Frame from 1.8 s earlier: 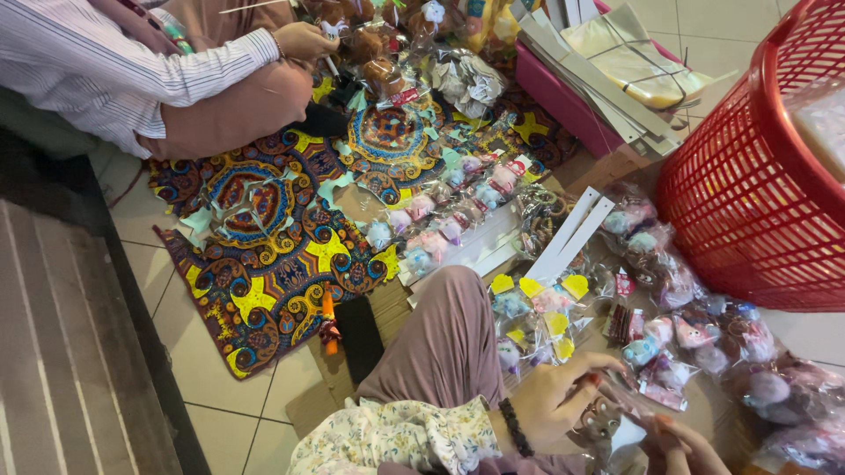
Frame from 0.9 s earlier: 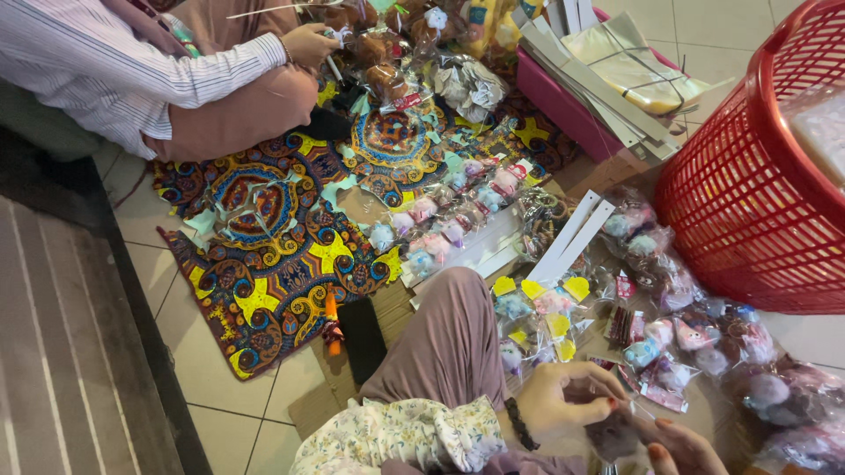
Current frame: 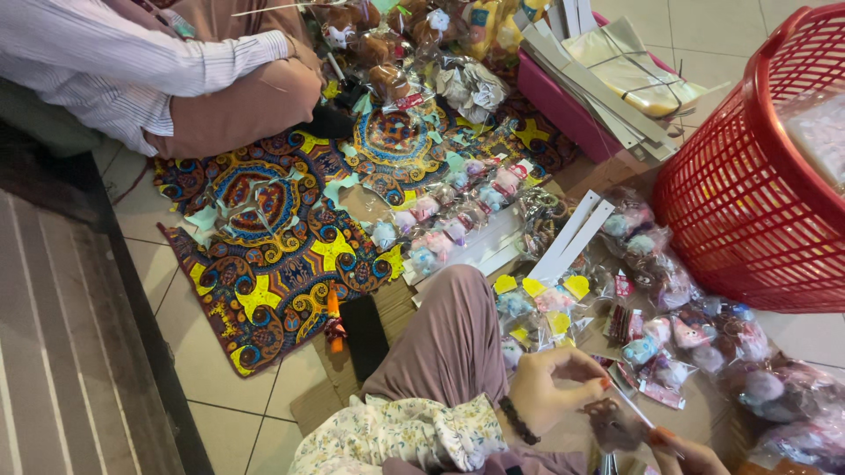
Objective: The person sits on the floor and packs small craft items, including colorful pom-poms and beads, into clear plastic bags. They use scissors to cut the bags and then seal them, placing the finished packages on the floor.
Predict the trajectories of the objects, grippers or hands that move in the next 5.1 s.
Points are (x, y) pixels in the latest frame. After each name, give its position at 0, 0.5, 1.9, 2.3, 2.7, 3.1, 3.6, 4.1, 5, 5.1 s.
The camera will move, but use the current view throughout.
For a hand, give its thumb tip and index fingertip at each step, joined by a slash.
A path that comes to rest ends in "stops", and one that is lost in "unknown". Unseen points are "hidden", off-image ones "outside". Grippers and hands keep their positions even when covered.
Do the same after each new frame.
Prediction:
clear bag with brown plush trinket: (613, 420) (605, 408) (565, 386) (555, 379) (587, 416) (588, 439) (590, 448) (580, 425) (568, 413) (567, 410)
red header card: (619, 371) (619, 371) (619, 371) (619, 371) (619, 371) (619, 371) (612, 369) (617, 391) (581, 379) (572, 374)
left hand: (606, 386)/(605, 377) (626, 439)/(630, 378) (543, 418)/(563, 366) (538, 343)/(548, 339) (568, 380)/(585, 383) (581, 393)/(603, 404) (618, 357)/(616, 358) (596, 388)/(605, 377) (566, 386)/(569, 366) (564, 383)/(571, 353)
right hand: (656, 445)/(658, 440) (650, 440)/(654, 431) (610, 376)/(608, 373) (575, 370)/(575, 365) (606, 423)/(607, 418) (611, 443)/(620, 439) (618, 455)/(628, 449) (609, 420)/(618, 412) (592, 388)/(625, 377) (589, 385)/(622, 375)

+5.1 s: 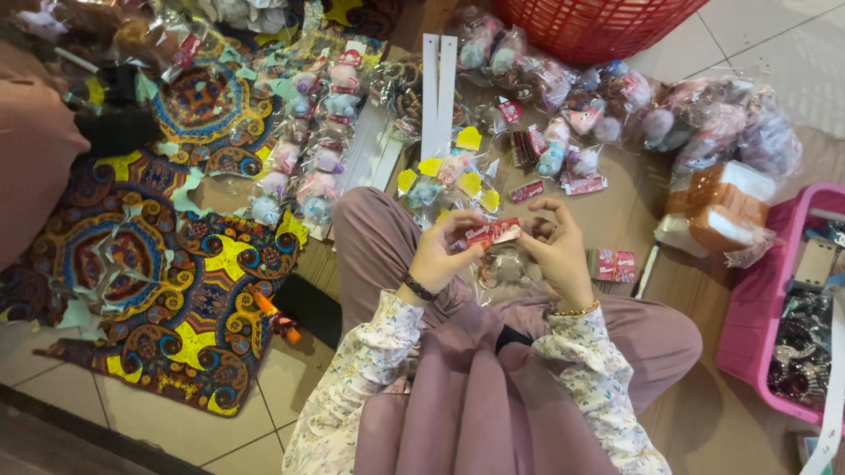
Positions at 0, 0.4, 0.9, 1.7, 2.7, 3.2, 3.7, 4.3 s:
clear bag with brown plush trinket: (504, 268) (472, 254) (471, 252) (477, 252) (479, 254) (482, 260) (487, 259) (494, 259)
red header card: (494, 234) (461, 223) (461, 222) (474, 223) (480, 225) (482, 230) (486, 228) (495, 229)
left hand: (489, 248)/(482, 216) (463, 231)/(456, 210) (461, 231)/(448, 205) (461, 223)/(449, 204) (460, 219)/(462, 207) (454, 217)/(461, 213) (473, 228)/(465, 210) (477, 229)/(469, 211)
right hand: (510, 234)/(533, 207) (487, 230)/(487, 215) (509, 225)/(498, 204) (500, 222)/(502, 214) (501, 230)/(510, 213) (503, 234)/(515, 217) (503, 234)/(514, 212) (527, 229)/(527, 224)

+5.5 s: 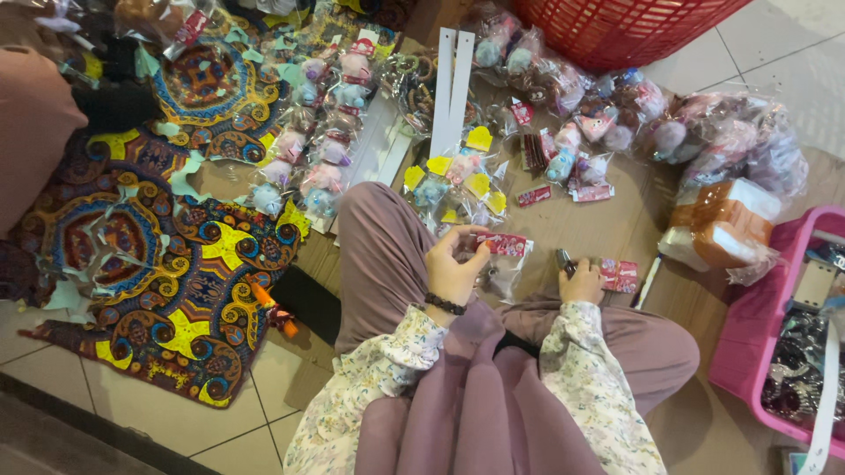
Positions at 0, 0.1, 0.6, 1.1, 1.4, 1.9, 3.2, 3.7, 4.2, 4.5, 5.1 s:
clear bag with brown plush trinket: (499, 270) (497, 271) (519, 262) (519, 268) (526, 279) (496, 277) (539, 126) stops
red header card: (503, 245) (501, 244) (533, 247) (531, 244) (539, 257) (509, 262) (518, 119) stops
small metal stapler: (566, 263) (575, 259) (586, 220) (568, 218) (577, 235) (554, 247) (572, 285) (564, 285) (573, 276) (549, 272) (537, 279)
white cardboard hanging strip: (442, 92) (442, 92) (442, 92) (442, 92) (442, 92) (442, 92) (442, 92) (451, 94) (413, 5) (535, 144) (514, 217)
left hand: (490, 245)/(488, 231) (486, 245)/(483, 231) (519, 254)/(527, 249) (517, 257)/(520, 247) (528, 268)/(534, 260) (499, 262)/(503, 249) (453, 120)/(448, 107) (441, 129)/(429, 90) (431, 42)/(407, 24) (532, 126)/(526, 103) (445, 172)/(426, 173)
right hand: (562, 272)/(581, 263) (569, 269)/(586, 265) (561, 209)/(573, 208) (573, 200)/(553, 220) (585, 221)/(560, 240) (540, 232)/(540, 240) (549, 272)/(554, 273) (543, 274)/(546, 275) (562, 262)/(560, 256) (565, 242)/(533, 234) (523, 274)/(523, 260)

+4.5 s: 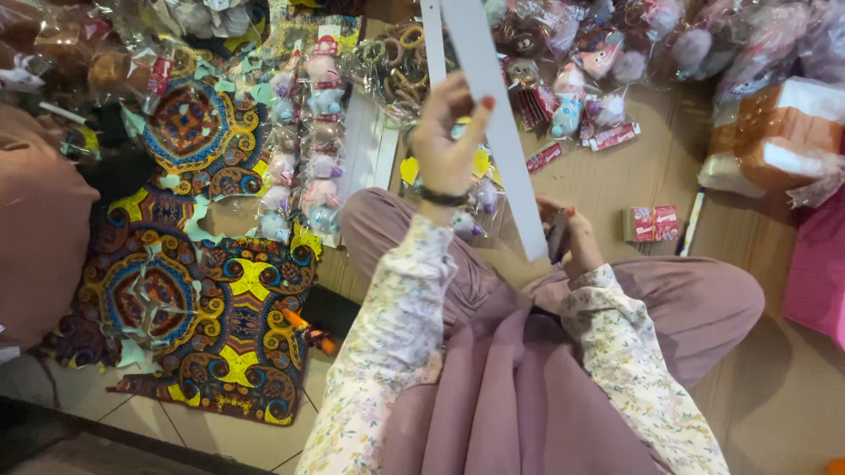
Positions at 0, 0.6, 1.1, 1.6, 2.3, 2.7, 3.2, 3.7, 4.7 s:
small metal stapler: (558, 237) (554, 241) (562, 238) (553, 219) (545, 220) (568, 216) (544, 183) (531, 189) (536, 169)
white cardboard hanging strip: (496, 119) (516, 182) (524, 173) (522, 153) (495, 150) (496, 151) (504, 148) (501, 147) (478, 138)
bagged pink pom-pom with yellow tag: (449, 150) (449, 150) (453, 155) (522, 257) (521, 246) (519, 243) (517, 250) stops
left hand: (488, 99)/(475, 75) (432, 152)/(415, 157) (440, 148)/(432, 136) (516, 232)/(512, 217) (509, 219)/(503, 208) (505, 222)/(501, 207) (507, 226)/(504, 209) (508, 226)/(500, 206) (503, 216)/(484, 194)
right hand: (569, 204)/(536, 199) (538, 240)/(535, 224) (538, 238)/(543, 219) (531, 218)/(535, 199) (518, 226)/(524, 213) (592, 179)/(562, 190) (521, 180)/(532, 187) (505, 185)/(527, 195) (535, 147)/(529, 153)

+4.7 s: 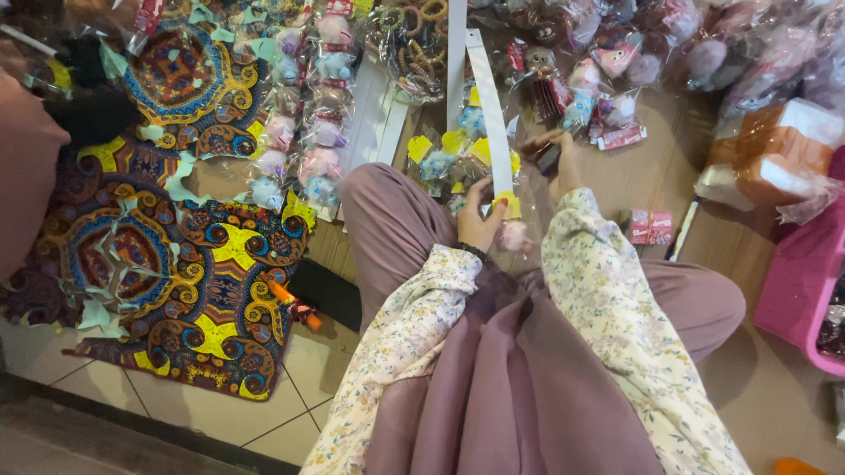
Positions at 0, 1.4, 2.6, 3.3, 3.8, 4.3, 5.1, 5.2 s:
small metal stapler: (547, 157) (623, 124) (556, 177) (573, 130) (526, 138) (509, 147) (513, 156) (515, 157)
white cardboard hanging strip: (492, 119) (487, 119) (491, 116) (491, 128) (489, 116) (474, 118) (487, 101) (490, 105)
bagged pink pom-pom with yellow tag: (512, 235) (503, 226) (516, 245) (522, 253) stops
bagged blue pom-pom with yellow tag: (471, 121) (548, 127) (512, 212) (515, 224) stops
left hand: (508, 201)/(491, 177) (487, 193)/(483, 175) (499, 189)/(494, 176) (507, 198)/(502, 186) (504, 199)/(495, 187) (494, 197)/(485, 182) (502, 194)/(495, 182) (507, 196)/(497, 184)
right hand: (548, 134)/(541, 140) (585, 109)/(595, 102) (522, 187)/(523, 176) (542, 125)/(541, 150) (512, 127)/(520, 150) (498, 150)/(502, 140) (497, 158)/(505, 133) (499, 159)/(506, 135)

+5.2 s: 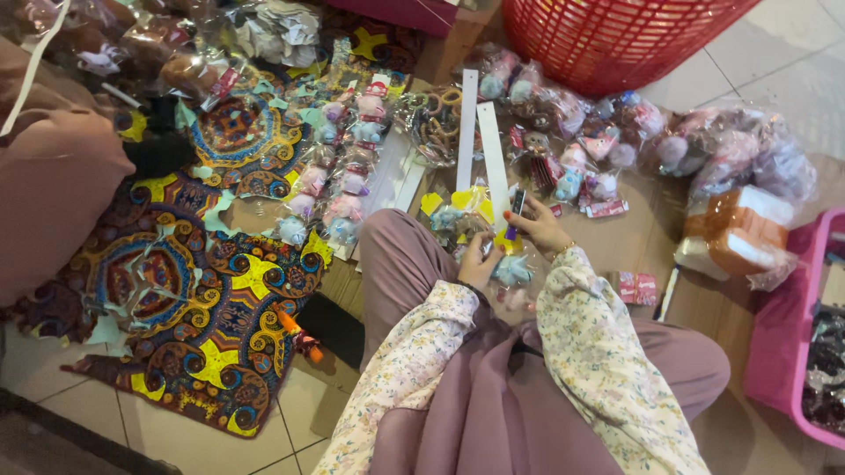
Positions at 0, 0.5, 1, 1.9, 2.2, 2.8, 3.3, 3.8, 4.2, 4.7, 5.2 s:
small metal stapler: (515, 212) (483, 200) (452, 210) (459, 214) (469, 224) (506, 242) (498, 238) (486, 224) (494, 216) (519, 226) (528, 238)
white cardboard hanging strip: (495, 169) (463, 145) (431, 148) (443, 152) (457, 158) (496, 197) (491, 178) (475, 168) (472, 173) (453, 173) (451, 176)
bagged pink pom-pom with yellow tag: (516, 298) (485, 294) (458, 304) (454, 309) (458, 319) (481, 336) (477, 329) (477, 318) (479, 311) (482, 303) (473, 301)
bagged blue pom-pom with yellow tag: (511, 269) (483, 265) (457, 272) (452, 278) (456, 287) (480, 306) (477, 299) (476, 289) (476, 282) (472, 276) (464, 270)
left hand: (507, 247)/(498, 236) (486, 236)/(470, 227) (450, 240)/(438, 230) (446, 247)/(438, 240) (454, 255)/(445, 243) (485, 271)/(479, 256) (487, 267)/(477, 250) (478, 253)/(466, 241) (484, 252)/(471, 234) (466, 238)/(459, 226) (456, 234)/(449, 216)
right hand: (501, 212)/(507, 194) (465, 205)/(474, 182) (440, 214)/(449, 191) (446, 217)/(456, 194) (451, 227)/(465, 202) (491, 241)/(502, 225) (481, 238)/(498, 216) (470, 226)/(480, 208) (478, 213)/(485, 199) (503, 225)/(515, 224) (506, 231)/(520, 234)

